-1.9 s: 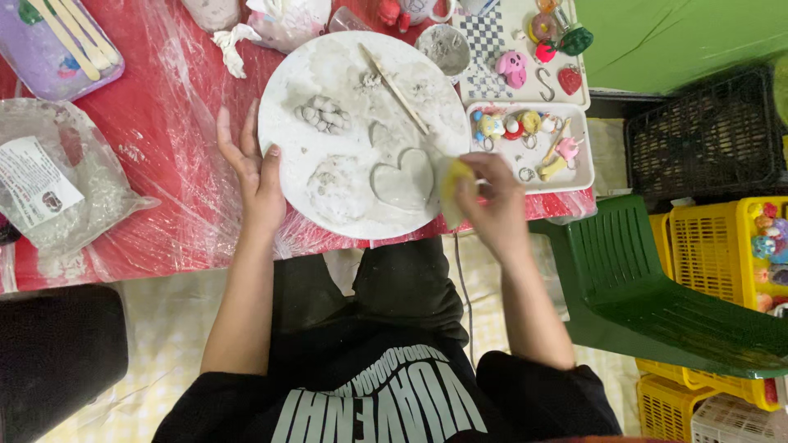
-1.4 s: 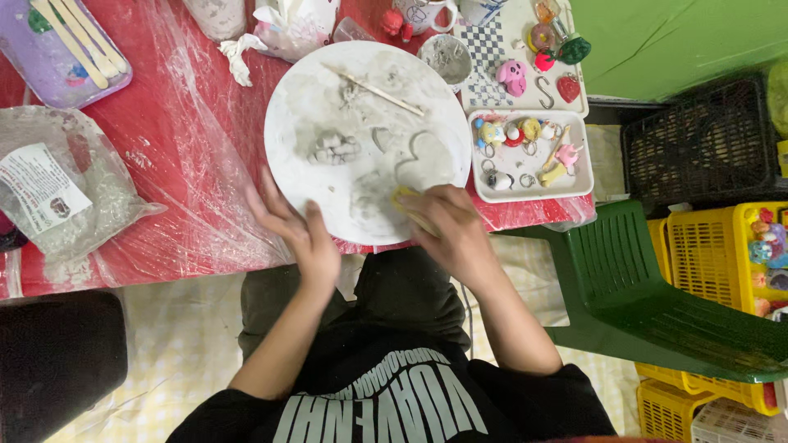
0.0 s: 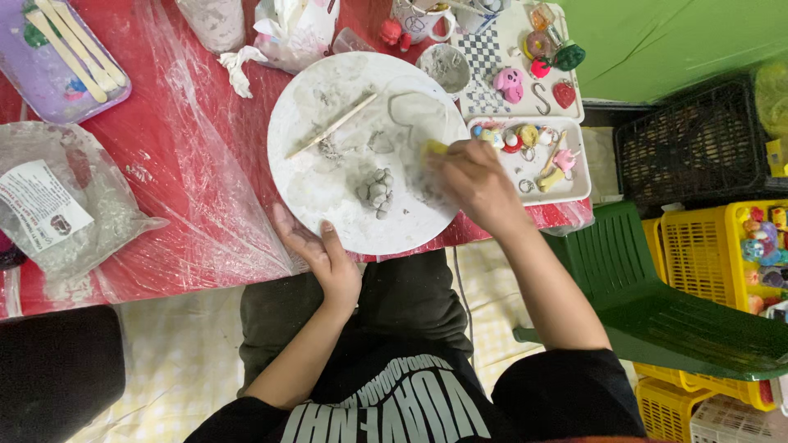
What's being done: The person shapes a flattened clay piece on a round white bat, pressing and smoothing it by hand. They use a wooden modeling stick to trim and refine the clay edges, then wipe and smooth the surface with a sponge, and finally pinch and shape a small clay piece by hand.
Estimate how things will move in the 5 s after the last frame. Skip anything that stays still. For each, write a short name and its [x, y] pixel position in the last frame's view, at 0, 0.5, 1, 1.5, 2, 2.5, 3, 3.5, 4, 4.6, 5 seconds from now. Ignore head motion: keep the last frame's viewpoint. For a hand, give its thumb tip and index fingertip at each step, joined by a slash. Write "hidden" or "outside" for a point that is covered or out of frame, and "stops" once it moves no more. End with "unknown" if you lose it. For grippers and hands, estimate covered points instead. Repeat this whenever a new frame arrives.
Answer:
round white pottery bat: [368, 153] [366, 153] [359, 151] [355, 148] [362, 146] [365, 140] [363, 136] [362, 136] [364, 137] [369, 141] [371, 142]
yellow sponge: [436, 151] [460, 154] [445, 195] [492, 178] [424, 233] [431, 220] [416, 224] [394, 225] [430, 166] [396, 208] [391, 235]
left hand: [326, 225]/[276, 206] [300, 203]/[249, 185] [258, 145]/[217, 119] [243, 160]/[221, 134] [299, 216]/[271, 187] [333, 228]/[294, 205] [290, 194]/[268, 167] [285, 186]/[264, 159] [295, 196]/[271, 169] [309, 207]/[280, 183] [313, 207]/[283, 183]
right hand: [440, 186]/[429, 160] [469, 188]/[455, 167] [466, 213]/[457, 199] [502, 197]/[505, 186] [429, 255]/[431, 250] [434, 248]/[424, 227] [425, 240]/[419, 235] [411, 239]/[390, 226] [439, 182]/[430, 169] [413, 225]/[395, 209] [413, 242]/[398, 229]

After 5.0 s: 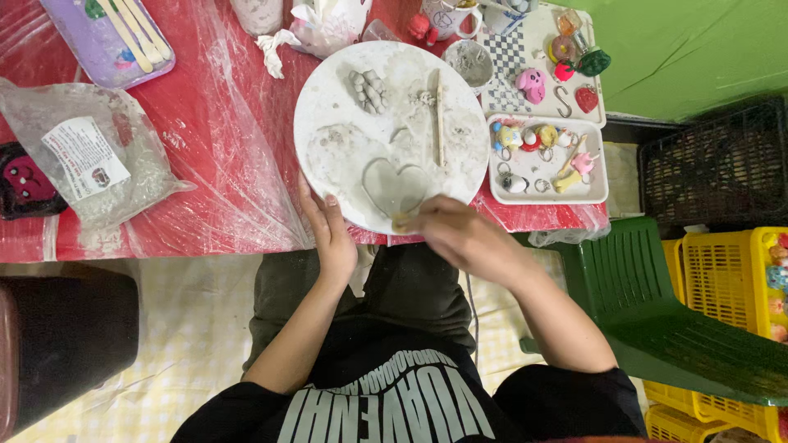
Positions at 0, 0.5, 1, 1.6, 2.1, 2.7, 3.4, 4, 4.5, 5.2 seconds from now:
yellow sponge: [404, 223] [442, 212] [429, 218] [456, 177] [480, 142] stops
small gray clay piece: [401, 139] [401, 139] [401, 139] [401, 139] [400, 144] [397, 152] [385, 150] [362, 149] [384, 167] [391, 193]
left hand: [330, 196]/[304, 171] [333, 200]/[305, 174] [329, 208]/[302, 182] [323, 190]/[310, 161] [327, 187]/[314, 160] [381, 161]/[373, 155] [373, 155]/[363, 153] [354, 151]/[351, 151] [366, 164]/[367, 175] [377, 189]/[374, 177]
right hand: [425, 235]/[411, 220] [458, 230]/[442, 214] [445, 235]/[435, 217] [422, 155]/[420, 130] [401, 162]/[402, 138] [395, 168]/[393, 145] [389, 161]/[388, 141] [397, 153]/[393, 129] [390, 178]/[382, 154] [388, 195]/[387, 181]

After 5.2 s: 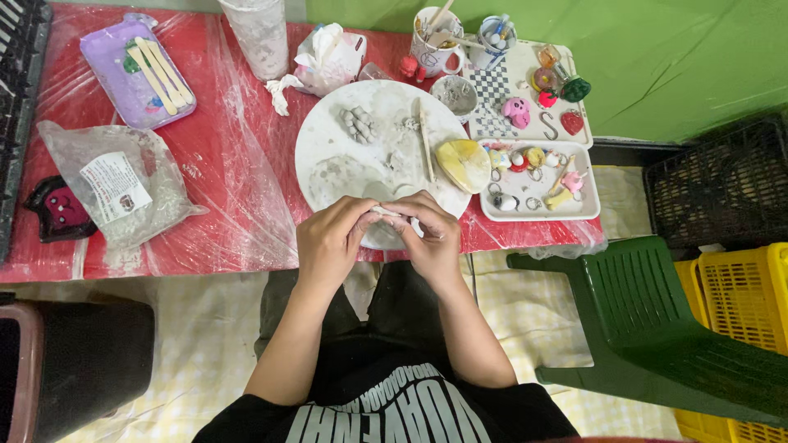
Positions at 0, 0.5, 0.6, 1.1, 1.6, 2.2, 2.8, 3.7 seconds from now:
small gray clay piece: [384, 212] [393, 219] [389, 221] [387, 231] [384, 231] [386, 223] [381, 239] [379, 230]
left hand: [376, 213]/[373, 202] [385, 226]/[387, 205] [385, 226]/[388, 206] [387, 230]/[389, 220] [387, 232]/[394, 221] [374, 223]/[388, 212] [384, 241]/[393, 234] [379, 235]/[379, 218]
right hand: [388, 219]/[386, 205] [398, 229]/[399, 210] [396, 232]/[396, 211] [396, 233]/[394, 222] [393, 236]/[389, 226] [399, 233]/[393, 222] [392, 245]/[386, 234] [394, 240]/[392, 225]

